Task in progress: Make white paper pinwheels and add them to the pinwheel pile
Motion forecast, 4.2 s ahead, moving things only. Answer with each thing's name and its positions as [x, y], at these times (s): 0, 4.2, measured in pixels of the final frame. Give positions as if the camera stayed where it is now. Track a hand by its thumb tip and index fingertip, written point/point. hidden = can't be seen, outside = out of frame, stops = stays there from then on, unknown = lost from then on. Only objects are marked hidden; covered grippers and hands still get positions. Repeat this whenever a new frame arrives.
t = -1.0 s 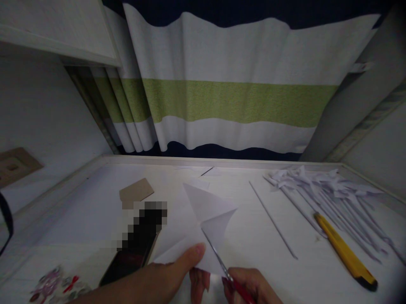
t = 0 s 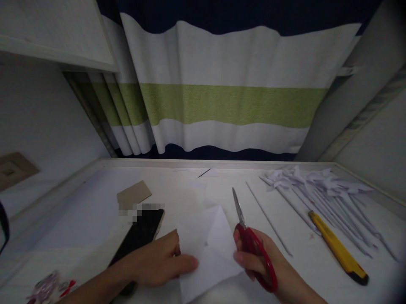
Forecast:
white square paper with diagonal slits: [207, 249] [181, 211]
left hand: [193, 260]/[190, 267] [192, 232]/[191, 281]

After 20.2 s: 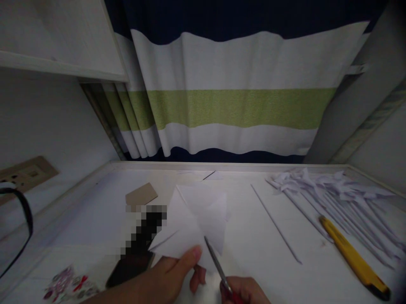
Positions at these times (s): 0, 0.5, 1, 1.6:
white square paper with diagonal slits: [192, 221] [200, 241] [214, 252] [208, 245]
red-handled scissors: hidden [262, 235] [253, 248] [253, 264]
left hand: [201, 247]/[194, 291] [181, 261]/[188, 256] [200, 288]/[187, 298] [216, 268]/outside

